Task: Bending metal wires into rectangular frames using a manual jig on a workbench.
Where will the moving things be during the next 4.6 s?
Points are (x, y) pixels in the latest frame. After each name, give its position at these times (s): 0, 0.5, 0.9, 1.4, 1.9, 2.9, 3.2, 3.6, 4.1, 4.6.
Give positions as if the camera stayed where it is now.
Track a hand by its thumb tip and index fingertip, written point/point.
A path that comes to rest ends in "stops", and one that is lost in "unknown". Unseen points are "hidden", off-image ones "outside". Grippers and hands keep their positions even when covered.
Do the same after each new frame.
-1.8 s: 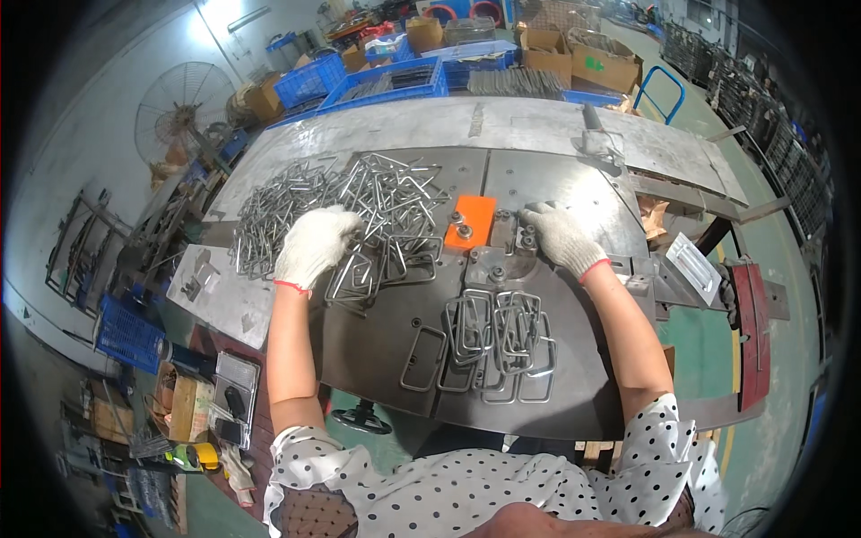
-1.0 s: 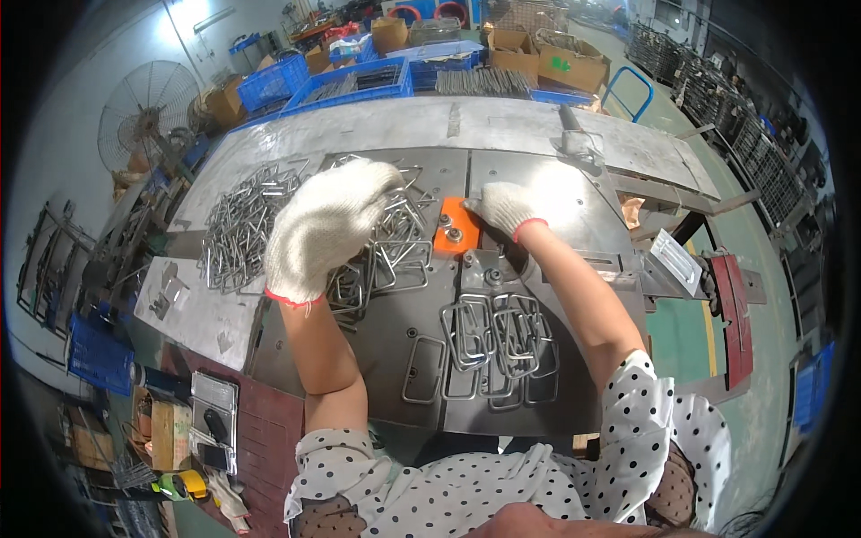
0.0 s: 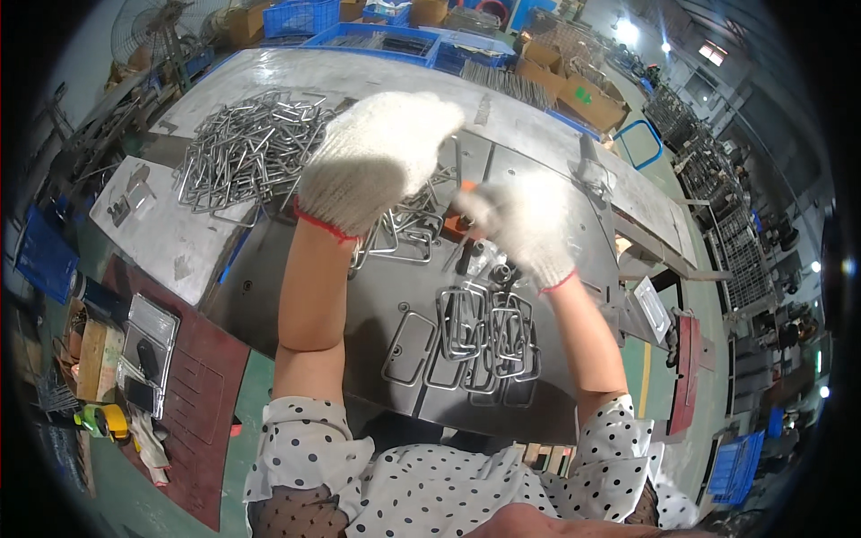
rectangular steel wire frame: (455, 155) (494, 183) (514, 200) (521, 203) (514, 222) (509, 233) (511, 233) (506, 229) (509, 228) (515, 231)
left hand: (424, 145)/(454, 113) (521, 212)/(530, 203) (529, 172)/(531, 165) (536, 187)/(535, 185) (536, 204)/(542, 207) (529, 215)/(534, 215) (538, 219)/(540, 220) (522, 201)/(526, 206) (520, 208)/(528, 211) (523, 215)/(532, 217)
right hand: (455, 194)/(465, 214) (518, 186)/(499, 199) (522, 191)/(521, 185) (531, 204)/(528, 188) (520, 225)/(509, 214) (516, 227)/(506, 221) (510, 226)/(504, 219) (516, 225)/(505, 220) stops

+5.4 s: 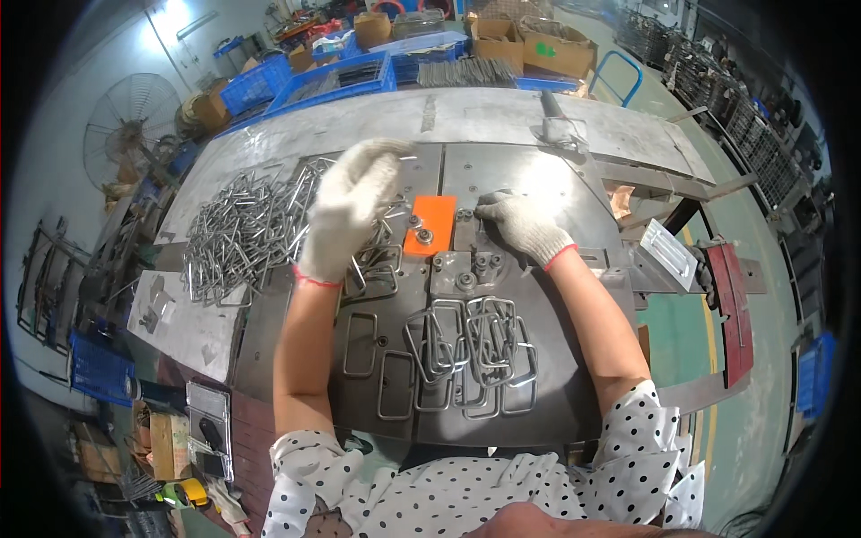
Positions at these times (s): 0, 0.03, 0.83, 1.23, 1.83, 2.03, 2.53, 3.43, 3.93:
rectangular steel wire frame: (476, 226) (473, 226) (480, 229) (478, 231) (477, 231) (476, 229) (469, 224) (466, 215) (386, 318)
rectangular steel wire frame: hidden hidden hidden hidden hidden hidden (349, 285) (346, 266) (340, 276)
left hand: (396, 164)/(412, 154) (380, 158)/(397, 147) (362, 392)/(366, 374) (301, 326)/(306, 301) (303, 284)/(306, 254) (290, 256)/(298, 230) (335, 258)/(350, 232) (326, 248)/(330, 222) (331, 259)/(333, 227)
right hand: (491, 219)/(477, 212) (491, 219)/(477, 212) (503, 218)/(481, 208) (500, 214)/(482, 205) (494, 217)/(480, 209) (496, 218)/(479, 208) (486, 208)/(476, 198) (446, 194)/(475, 195) (364, 296)/(391, 285)

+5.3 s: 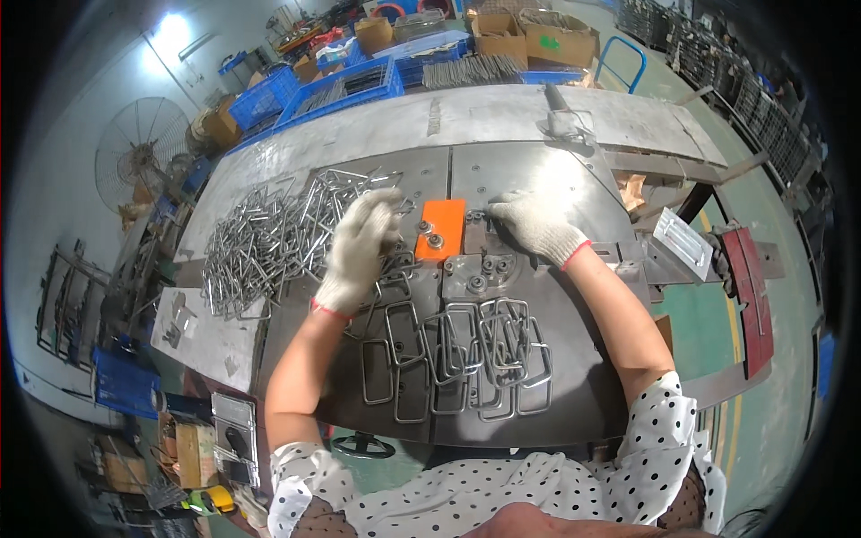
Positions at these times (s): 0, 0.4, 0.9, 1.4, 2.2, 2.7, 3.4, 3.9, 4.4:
left hand: (386, 208)/(398, 200) (448, 190)/(461, 189) (496, 204)/(506, 204) (453, 179)/(461, 182) (458, 209)/(466, 207) (452, 215)/(460, 209) (474, 213)/(484, 210) (459, 201)/(465, 192) (347, 333)/(347, 298)

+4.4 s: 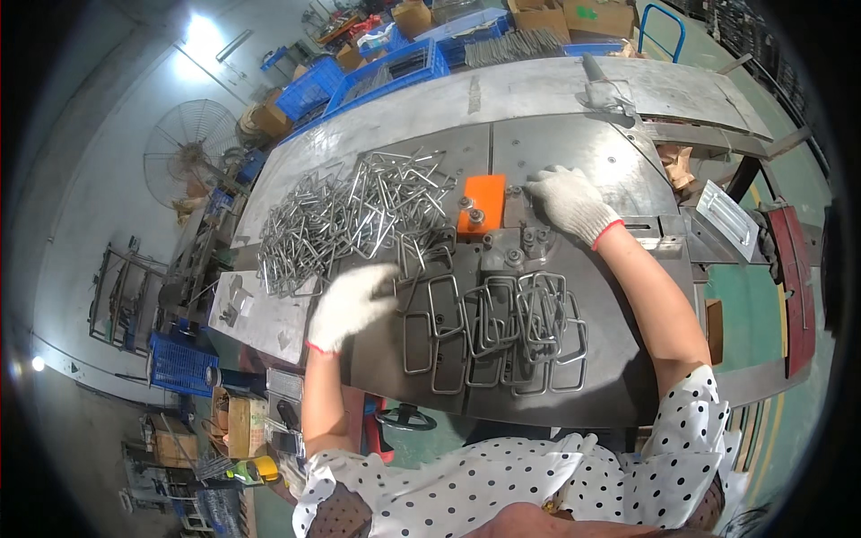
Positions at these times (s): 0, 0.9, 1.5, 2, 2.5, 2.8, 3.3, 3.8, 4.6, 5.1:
rectangular steel wire frame: (522, 210) (528, 206) (534, 206) (538, 203) (532, 194) (525, 201) (527, 199) (444, 286) (451, 327) (451, 327)
rectangular steel wire frame: hidden hidden (343, 259) (351, 254) (361, 248) (357, 247) (357, 248) (378, 249) (455, 217) (504, 204)
left hand: (394, 304)/(395, 271) (362, 246)/(357, 223) (340, 238)/(334, 222) (338, 230)/(339, 217) (349, 229)/(347, 211) (343, 230)/(343, 212) (346, 229)/(349, 214) (372, 243)/(374, 222) (381, 226)/(390, 214) (391, 237)/(397, 226)
right hand: (544, 200)/(534, 193) (553, 193)/(536, 187) (555, 191)/(537, 181) (561, 190)/(542, 180) (508, 175)/(533, 169) (494, 184)/(527, 175) (495, 179)/(531, 178) (418, 274)/(452, 260) (465, 204)/(477, 188) (510, 194)/(514, 181)

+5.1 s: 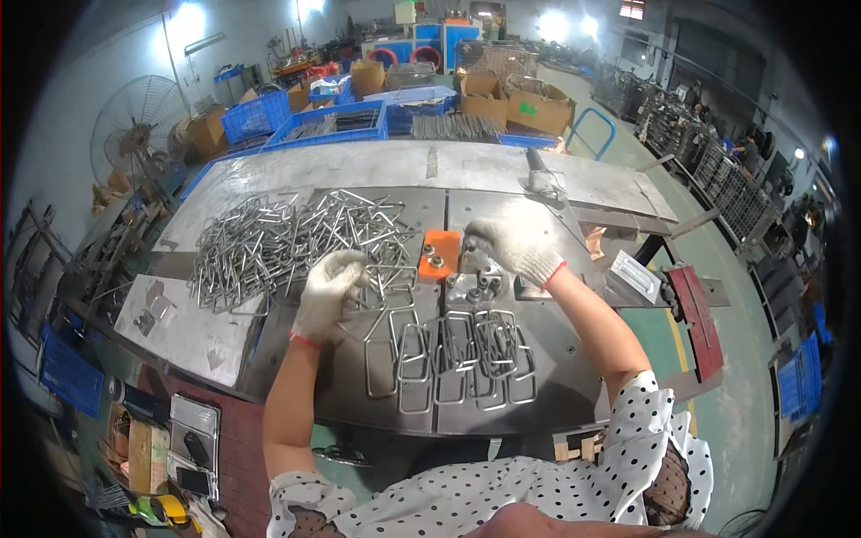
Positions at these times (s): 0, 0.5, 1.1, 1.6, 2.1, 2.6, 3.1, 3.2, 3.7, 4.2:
rectangular steel wire frame: (464, 252) (465, 242) (473, 247) (476, 249) (479, 259) (478, 258) (479, 256) (481, 256) (470, 262) (471, 261)
left hand: (360, 266)/(363, 258) (357, 260)/(364, 255) (420, 219)/(425, 216) (476, 229)/(480, 231) (483, 240)/(488, 242) (481, 239)/(487, 241) (486, 239)/(489, 240) (488, 237)/(491, 237) (363, 306)/(367, 284) (323, 303)/(316, 281)
right hand: (473, 243)/(473, 235) (481, 242)/(478, 232) (486, 246)/(479, 231) (485, 263)/(474, 252) (485, 262)/(474, 251) (485, 261)/(472, 250) stops

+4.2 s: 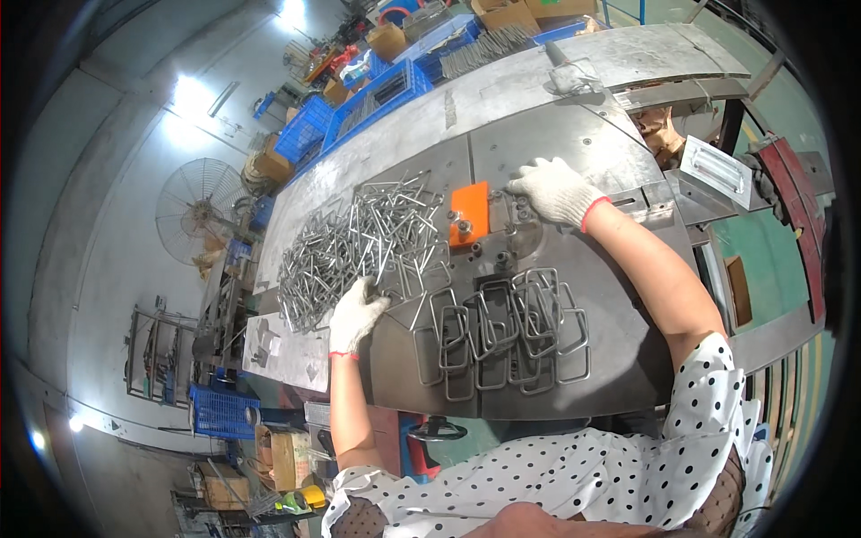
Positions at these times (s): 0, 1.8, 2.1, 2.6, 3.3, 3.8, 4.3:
rectangular steel wire frame: (509, 211) (499, 205) (492, 205) (484, 303) (492, 354) stops
bent steel wire: hidden (335, 255) (321, 262) (358, 255) (469, 203) (468, 215) (475, 207)
left hand: (381, 299)/(373, 279) (353, 231)/(356, 215) (353, 233)/(352, 217) (389, 230)/(388, 209) (416, 190)/(427, 172) (430, 193)/(441, 177) (431, 195)/(442, 180)
right hand: (528, 195)/(513, 189) (484, 187)/(510, 182) (472, 189)/(505, 183) (466, 259)/(476, 238) (502, 178)/(498, 165) (502, 195)/(495, 179) (512, 173)/(506, 151)

